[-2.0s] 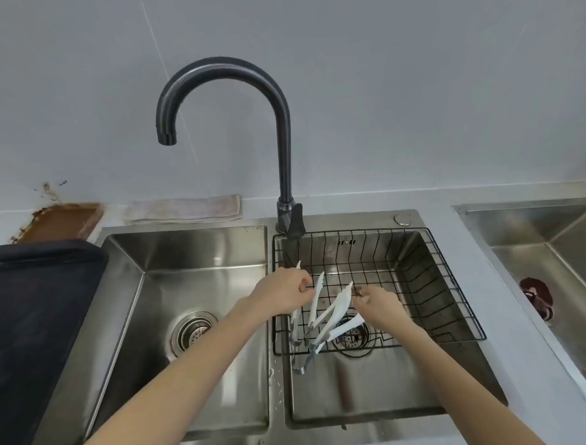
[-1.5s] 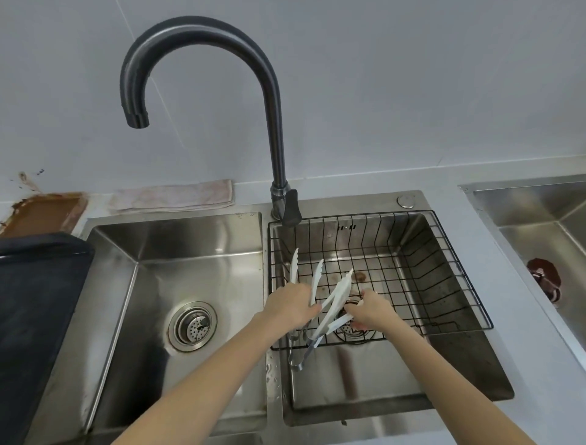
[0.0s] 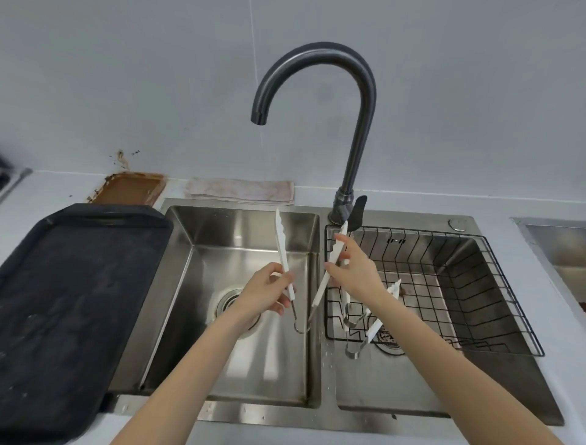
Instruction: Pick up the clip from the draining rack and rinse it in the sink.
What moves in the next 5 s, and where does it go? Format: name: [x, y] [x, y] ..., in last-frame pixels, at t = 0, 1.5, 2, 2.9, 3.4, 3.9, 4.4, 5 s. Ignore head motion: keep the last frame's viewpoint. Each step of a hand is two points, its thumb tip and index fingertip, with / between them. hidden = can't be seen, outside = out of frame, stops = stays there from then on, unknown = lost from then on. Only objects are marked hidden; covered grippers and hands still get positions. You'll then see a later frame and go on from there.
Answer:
white tongs with metal hinge: [307, 273] [271, 245] [266, 247] [254, 244] [235, 240] [245, 233] [239, 227] [258, 230]
left hand: [293, 270]/[292, 277] [259, 246]/[263, 252] [254, 248]/[259, 254] [243, 246]/[248, 253] [225, 246]/[232, 250] [238, 243]/[246, 248] [221, 210]/[222, 212] [244, 217]/[251, 220]
right hand: [327, 262]/[333, 230] [361, 199]/[359, 200] [362, 202]/[360, 202] [298, 208]/[309, 199] [261, 203]/[256, 206] [269, 191]/[257, 191] [271, 184]/[263, 185] [272, 179]/[270, 189]

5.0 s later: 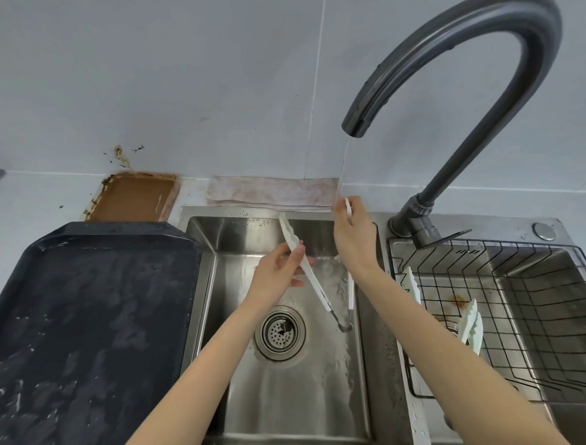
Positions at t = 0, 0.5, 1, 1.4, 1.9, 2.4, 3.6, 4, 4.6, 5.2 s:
white tongs with metal hinge: [327, 269] [356, 261] [346, 262] [345, 260] [343, 275] [344, 258] [327, 252] [328, 263] [309, 312] [313, 332]
left hand: [301, 244]/[306, 244] [351, 228]/[350, 220] [334, 205]/[335, 192] [344, 196]/[360, 200] [340, 192]/[356, 197] [324, 199]/[334, 198] [283, 212]/[291, 210] [311, 226]/[297, 197] [299, 276]/[281, 258] [293, 303]/[291, 286]
right hand: [339, 195]/[335, 207] [374, 215]/[375, 223] [376, 206]/[375, 214] [376, 206]/[375, 213] [368, 227]/[363, 228] [379, 200]/[377, 204] [325, 187]/[322, 172] [344, 187]/[340, 177] [332, 280]/[347, 261] [330, 303]/[346, 280]

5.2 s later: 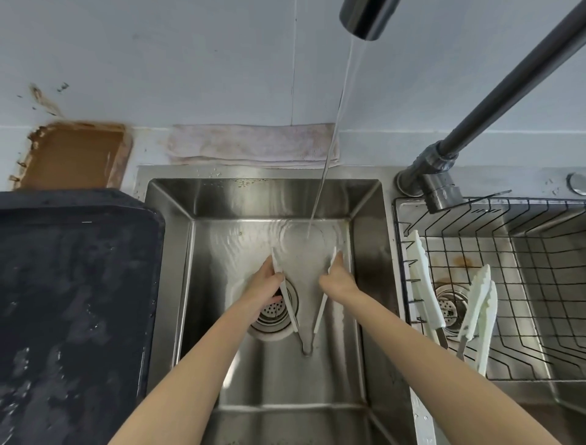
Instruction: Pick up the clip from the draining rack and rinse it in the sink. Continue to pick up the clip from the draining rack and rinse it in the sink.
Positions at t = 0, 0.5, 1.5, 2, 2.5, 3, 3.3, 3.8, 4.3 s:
white tongs with metal hinge: [451, 296] [451, 296] [451, 305] [453, 299] [450, 298] [348, 311] [305, 291] [292, 246] [309, 244]
left hand: [282, 276]/[280, 255] [288, 261]/[290, 244] [443, 313]/[440, 289] [436, 314]/[446, 290] [448, 314]/[450, 308] [331, 324]/[313, 293] [286, 314]/[290, 300] [276, 269]/[286, 257] [299, 267]/[303, 246]
right hand: [324, 273]/[342, 246] [336, 262]/[339, 239] [483, 312]/[461, 289] [484, 316]/[454, 309] [474, 323]/[444, 307] [409, 312]/[406, 262] [347, 253]/[348, 239] [316, 201]/[302, 200] [326, 163]/[321, 184]

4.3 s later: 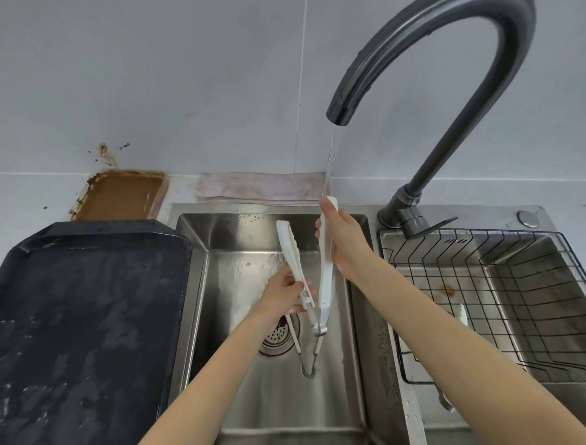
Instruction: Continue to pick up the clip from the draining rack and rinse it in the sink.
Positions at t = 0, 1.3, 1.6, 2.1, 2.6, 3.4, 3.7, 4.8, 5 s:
white tongs with metal hinge: [309, 264] [297, 253] [289, 250] [334, 262] [351, 272] [329, 278] [332, 278] [349, 245] [356, 248]
left hand: [301, 284]/[304, 268] [289, 247]/[280, 246] [274, 248]/[271, 246] [315, 246]/[317, 237] [315, 231]/[320, 227] [322, 220]/[336, 220] [341, 227]/[356, 214] [305, 202]/[322, 210] [313, 202]/[336, 214]
right hand: [321, 198]/[318, 214] [330, 189]/[321, 203] [309, 189]/[299, 195] [336, 218]/[343, 224] [354, 212]/[358, 224] [364, 233]/[351, 236] [350, 243]/[336, 243] [357, 188]/[357, 182] [366, 199]/[365, 190]

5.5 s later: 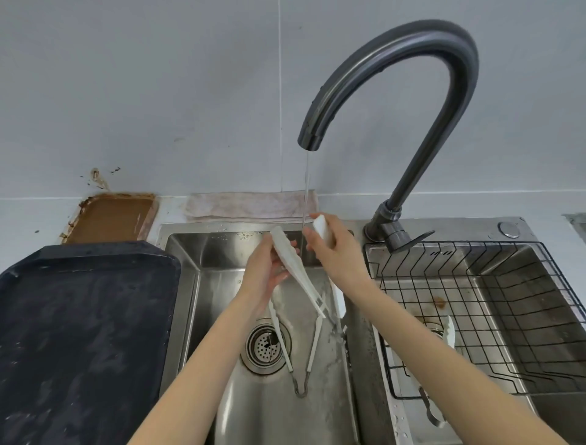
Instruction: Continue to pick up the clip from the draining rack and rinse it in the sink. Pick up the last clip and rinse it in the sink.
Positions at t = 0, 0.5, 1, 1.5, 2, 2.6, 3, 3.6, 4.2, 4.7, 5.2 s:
white tongs with metal hinge: [318, 273] [297, 264] [294, 307] [296, 356] [301, 348] stops
white tongs with metal hinge: [428, 354] [428, 354] [428, 354] [428, 354] [428, 354] [428, 354] [428, 354] [429, 355] [417, 353] [431, 331] [360, 301]
left hand: [271, 233]/[297, 241] [280, 252]/[260, 218] [274, 294]/[261, 263] [276, 342]/[270, 319] [280, 343]/[271, 323] [281, 338]/[277, 329] [291, 325]/[280, 302] [419, 334]/[407, 317] [424, 357]/[411, 334] [418, 343]/[404, 315] [330, 288]/[339, 294]
right hand: [305, 225]/[307, 215] [306, 187]/[305, 193] [309, 299]/[311, 299] [315, 341]/[317, 348] [318, 340]/[319, 352] [321, 341]/[325, 344] [316, 319]/[324, 302] [435, 315]/[442, 299] [440, 348]/[442, 343] [458, 318]/[473, 278] [379, 289]/[393, 235]

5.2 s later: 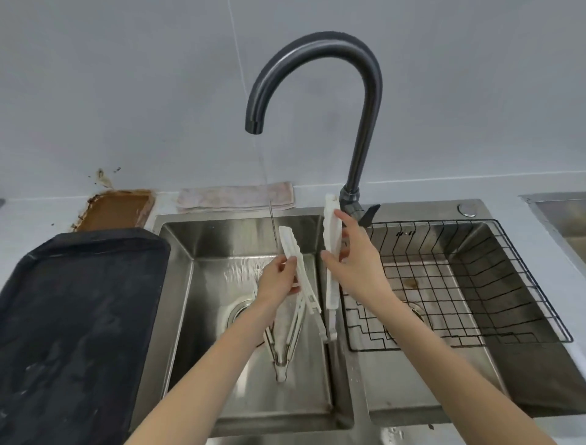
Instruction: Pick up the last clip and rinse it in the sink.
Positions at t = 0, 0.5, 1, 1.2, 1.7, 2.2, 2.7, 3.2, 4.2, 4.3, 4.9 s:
white tongs with metal hinge: [317, 266] [297, 244] [307, 244] [303, 248] [289, 254] [288, 255] [266, 255] [268, 254] [249, 250] [248, 251] [262, 255]
left hand: [291, 256]/[301, 262] [271, 222]/[278, 223] [271, 210]/[284, 212] [273, 205]/[283, 214] [267, 190]/[278, 201] [266, 196]/[272, 200] [224, 217]/[245, 220] [226, 219]/[247, 223] [220, 193]/[238, 208] [223, 192]/[239, 208] [240, 198]/[258, 211]
right hand: [322, 248]/[334, 204] [293, 226]/[297, 183] [307, 231]/[312, 190] [308, 231]/[320, 194] [300, 249]/[306, 223] [300, 242]/[313, 220] [266, 203]/[262, 209] [267, 184]/[259, 200] [266, 205]/[257, 201] [265, 208]/[256, 204] [273, 211]/[266, 206]

